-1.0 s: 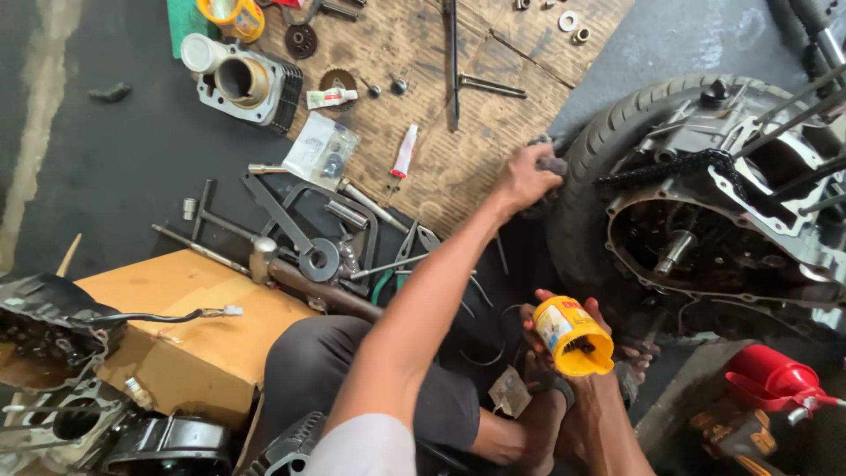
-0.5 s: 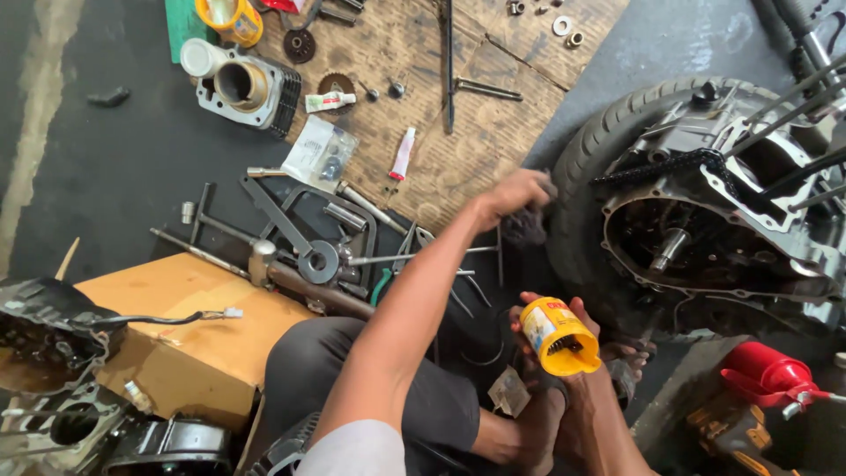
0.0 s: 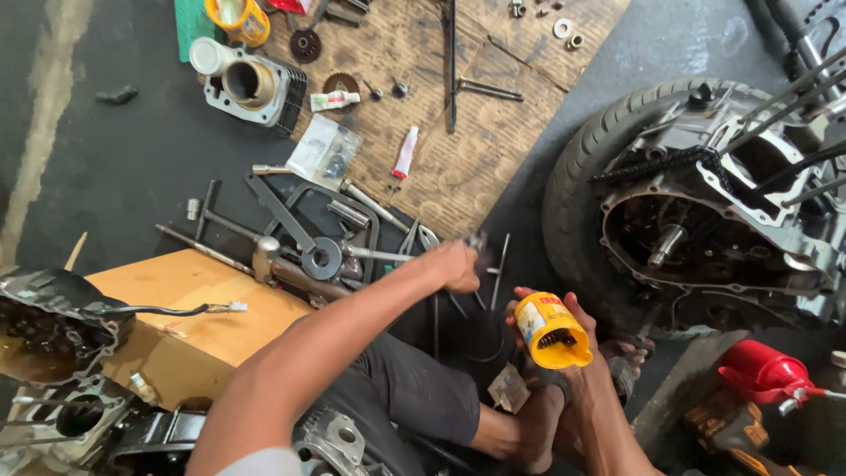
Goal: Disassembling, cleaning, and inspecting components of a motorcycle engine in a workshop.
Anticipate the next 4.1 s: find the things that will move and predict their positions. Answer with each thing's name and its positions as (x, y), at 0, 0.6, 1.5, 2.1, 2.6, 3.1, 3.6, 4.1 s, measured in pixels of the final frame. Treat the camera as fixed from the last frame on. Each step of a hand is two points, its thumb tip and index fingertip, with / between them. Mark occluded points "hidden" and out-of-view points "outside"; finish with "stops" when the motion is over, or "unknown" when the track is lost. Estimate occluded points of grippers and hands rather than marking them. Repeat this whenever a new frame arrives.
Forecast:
yellow plastic cup: (551, 331) (488, 174) (449, 170) (448, 170) (442, 168) (475, 154) (507, 188) (500, 270)
dark dirty rag: (473, 247) (438, 350) (436, 333) stops
bunch of small dark springs: (555, 338) hidden hidden hidden hidden (443, 181) stops
left hand: (466, 278)/(466, 267) (432, 358)/(439, 339) (386, 310)/(388, 284) (348, 352)/(343, 318) (349, 357)/(341, 323) (346, 357)/(340, 325) (347, 355)/(344, 323) (351, 352)/(345, 322)
right hand: (578, 294)/(517, 293) (485, 170)/(512, 142) (436, 189)/(448, 142) (435, 190)/(441, 149) (428, 186)/(438, 143) (465, 151)/(500, 124) (540, 169)/(484, 151) (552, 245)/(464, 249)

